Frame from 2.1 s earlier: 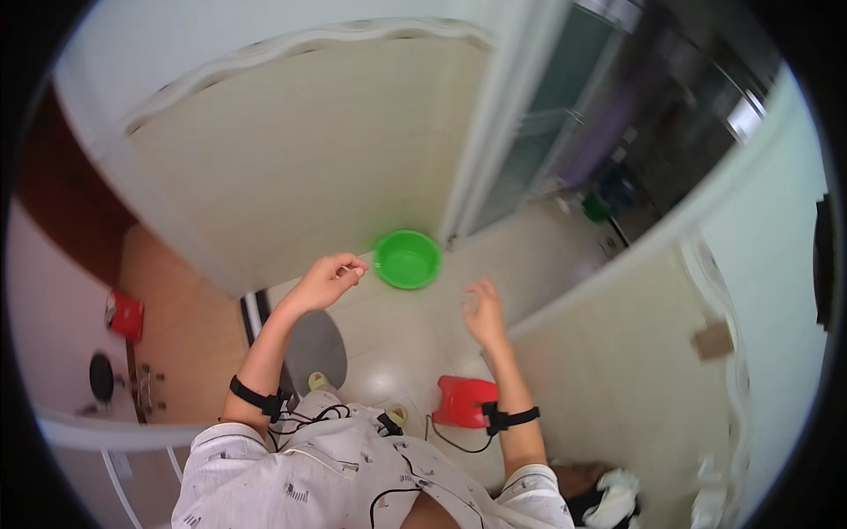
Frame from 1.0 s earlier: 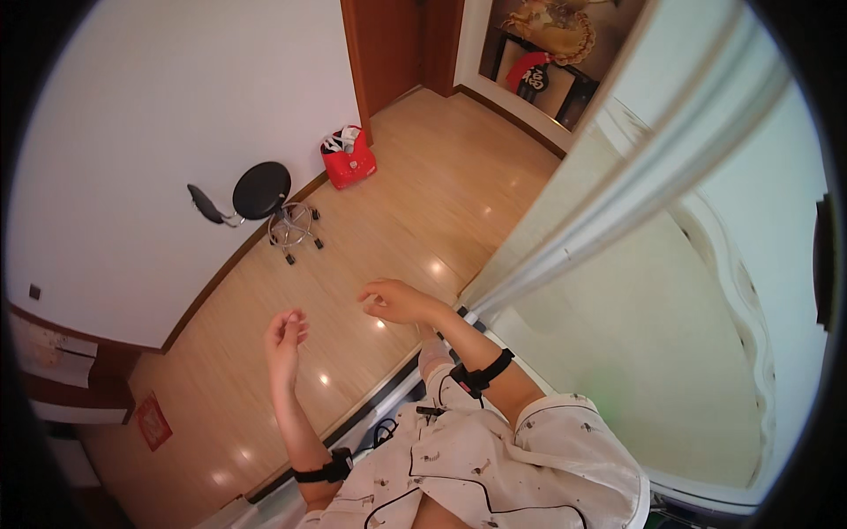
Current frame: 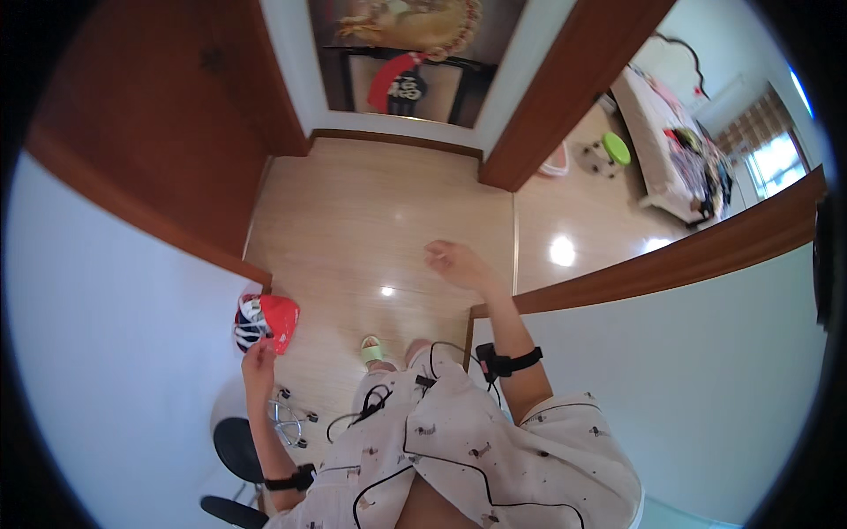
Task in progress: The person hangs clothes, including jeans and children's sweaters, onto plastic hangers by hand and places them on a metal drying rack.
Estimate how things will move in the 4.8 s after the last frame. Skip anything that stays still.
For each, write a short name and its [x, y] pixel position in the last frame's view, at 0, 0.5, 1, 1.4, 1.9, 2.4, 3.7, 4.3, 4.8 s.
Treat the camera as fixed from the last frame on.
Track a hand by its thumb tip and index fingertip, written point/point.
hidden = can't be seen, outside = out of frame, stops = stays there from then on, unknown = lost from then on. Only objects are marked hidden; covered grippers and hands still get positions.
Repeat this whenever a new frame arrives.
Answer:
left hand: [270, 347]/[272, 345] [372, 164]/[374, 165] [534, 124]/[534, 129] [667, 182]/[666, 182] [703, 174]/[701, 174] [718, 178]/[716, 178] [765, 231]/[763, 232] [764, 220]/[763, 220] [765, 216]/[764, 216]
right hand: [428, 259]/[429, 251] [516, 225]/[515, 225] [605, 249]/[601, 252] [663, 284]/[659, 285] [712, 271]/[708, 270] [728, 269]/[725, 270] [762, 269]/[761, 269] [766, 258]/[764, 258] [768, 242]/[767, 242]

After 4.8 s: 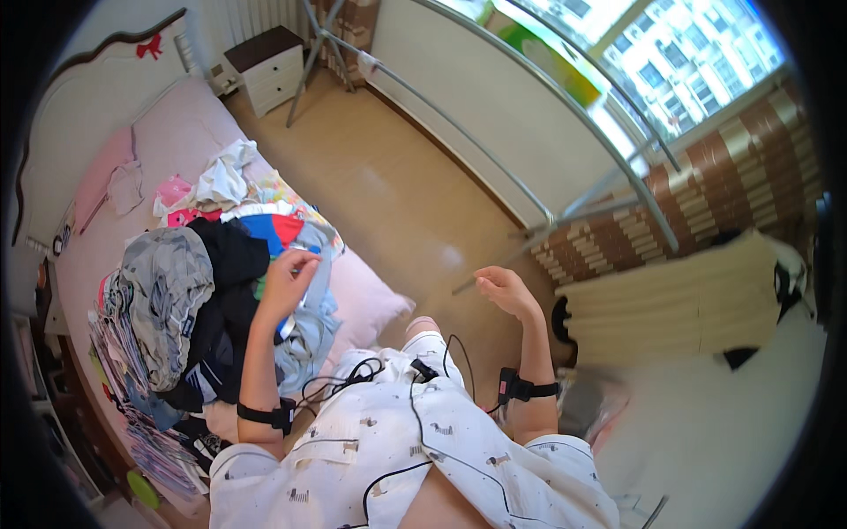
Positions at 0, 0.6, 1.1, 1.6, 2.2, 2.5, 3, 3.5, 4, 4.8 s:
white cloth with pink trim: [367, 63] [367, 63] [372, 62] [330, 140] [388, 440] [432, 527] outside outside outside outside
left hand: [314, 265]/[316, 263] [290, 154]/[293, 155] [312, 102]/[312, 102] [308, 118]/[314, 122] [417, 483]/[402, 481] outside outside outside unknown
right hand: [478, 281]/[477, 278] [372, 81]/[372, 77] [365, 61]/[367, 60] [330, 100]/[339, 91] [438, 435]/[425, 433] outside outside outside unknown

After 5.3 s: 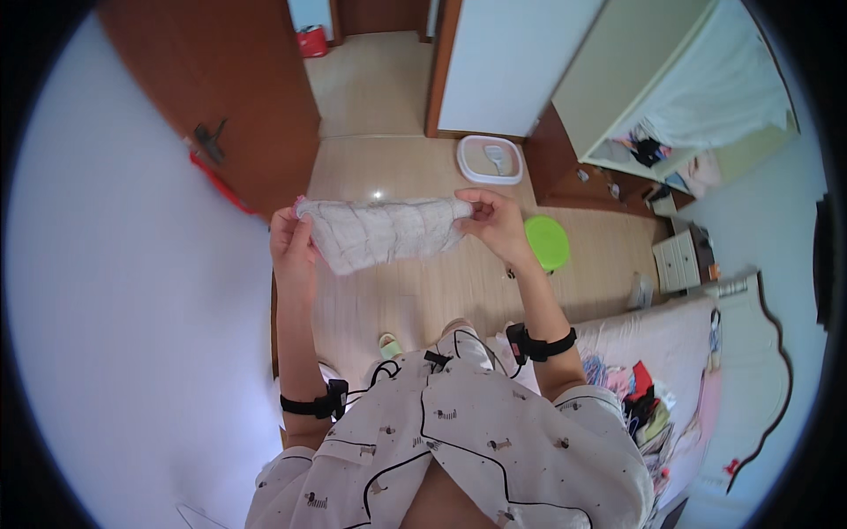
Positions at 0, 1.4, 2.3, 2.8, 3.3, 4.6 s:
white cloth with pink trim: [384, 231] [545, 247] stops
bunch of multicolored plastic hangers: hidden hidden [633, 449] [633, 449] [633, 449] [641, 501]
left hand: [304, 216]/[303, 212] [521, 208]/[516, 208] [592, 426]/[583, 420] [587, 518]/[585, 515] [597, 528]/[594, 528] [622, 526]/[639, 515]
right hand: [457, 222]/[458, 201] [552, 287]/[551, 289] [522, 515]/[527, 512] outside outside outside

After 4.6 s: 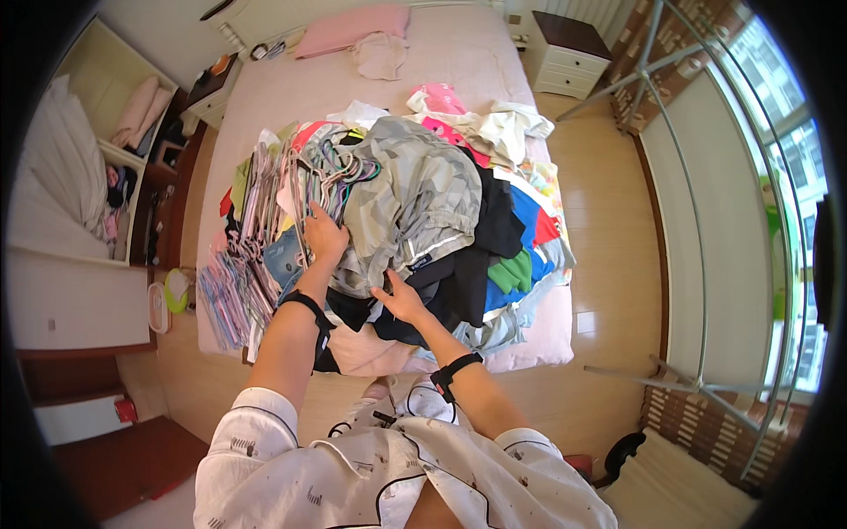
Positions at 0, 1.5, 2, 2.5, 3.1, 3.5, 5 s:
bunch of multicolored plastic hangers: [324, 179] [208, 286] [273, 303] [285, 296] [250, 282] stops
gray camouflage garment: [414, 196] [412, 206] [422, 209] [423, 210] [403, 222] [383, 236] [330, 328]
left hand: [342, 228]/[310, 202] [233, 342]/[222, 323] [307, 344]/[289, 333] [317, 332]/[292, 321] [284, 302]/[274, 286] [348, 306]/[347, 293] [281, 342]/[283, 329]
right hand: [373, 289]/[391, 269] [388, 258]/[413, 233] [395, 258]/[410, 232] [396, 257]/[408, 235] [383, 275]/[410, 255] [390, 297]/[401, 287] [403, 340]/[414, 310]

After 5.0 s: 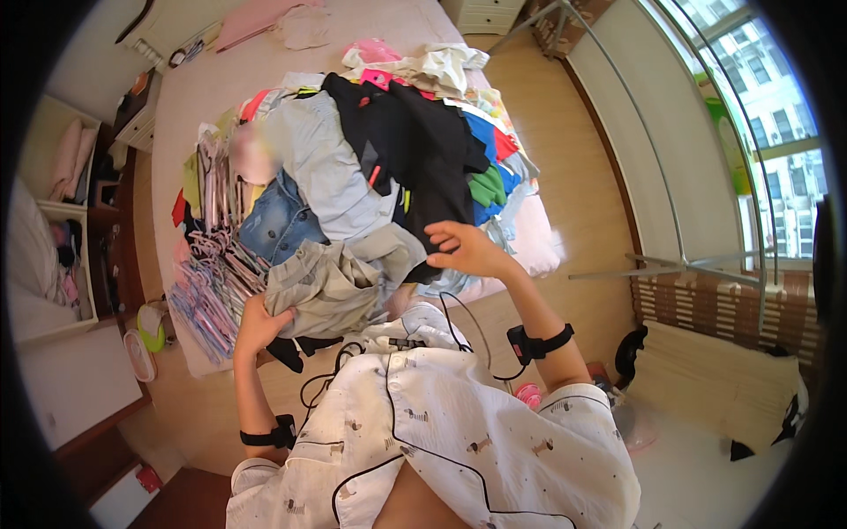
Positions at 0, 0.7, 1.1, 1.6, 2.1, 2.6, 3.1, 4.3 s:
gray camouflage garment: [341, 280] [329, 290] [334, 266] [326, 249] [407, 215] [446, 186] stops
bundle of gray and black pants: [384, 165] [388, 158] [420, 160] [432, 170] [412, 111] stops
blue denim jacket: [279, 220] [279, 220] [279, 220] [279, 220] [279, 220] [279, 220] [316, 198] [381, 357]
left hand: [294, 312]/[291, 298] [292, 312]/[283, 303] [294, 274]/[283, 258] [309, 206]/[290, 195] [406, 174]/[398, 160] [345, 178]/[328, 160] [325, 234]/[314, 236] [369, 374]/[364, 362]
right hand: [430, 262]/[430, 231] [330, 152]/[333, 118] [437, 145]/[452, 127] [463, 205]/[472, 200] [484, 182]/[483, 191] [500, 176]/[500, 174] [426, 202]/[424, 193] [416, 326]/[384, 300]

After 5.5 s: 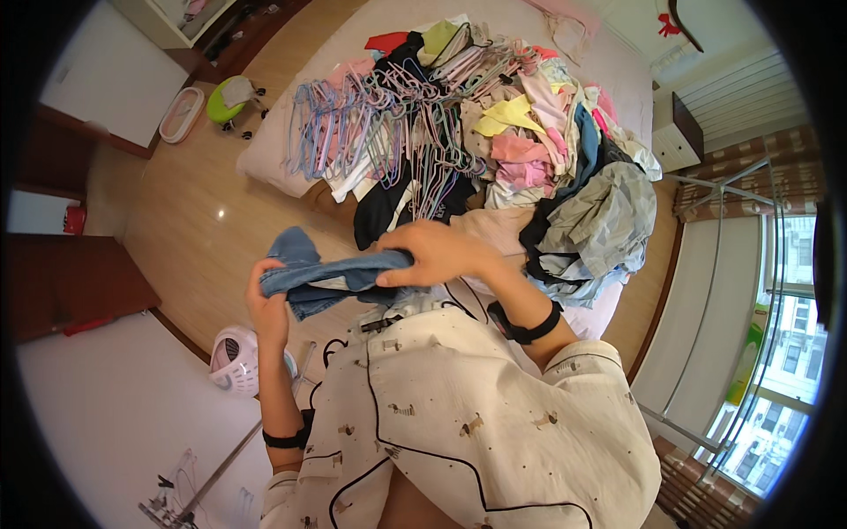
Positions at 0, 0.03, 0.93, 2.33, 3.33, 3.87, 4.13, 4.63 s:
blue denim jacket: [327, 272] [324, 249] [325, 24] outside outside outside outside outside
bunch of pink plastic hangers: [479, 69] [479, 69] [479, 69] [475, 44] [450, 33] stops
green plastic hanger: hidden hidden hidden hidden hidden hidden [472, 58] [424, 19]
left hand: [282, 287]/[281, 269] [276, 281]/[274, 264] [244, 80]/[240, 74] [331, 19]/[326, 13] [319, 31]/[315, 28] [315, 33]/[312, 27] [316, 32]/[314, 26] outside
right hand: [388, 276]/[390, 259] [385, 265]/[387, 248] [463, 139]/[465, 142] [480, 74]/[490, 75] [493, 79]/[499, 83] [458, 77]/[463, 77] [478, 61]/[480, 63] [488, 49]/[483, 53]

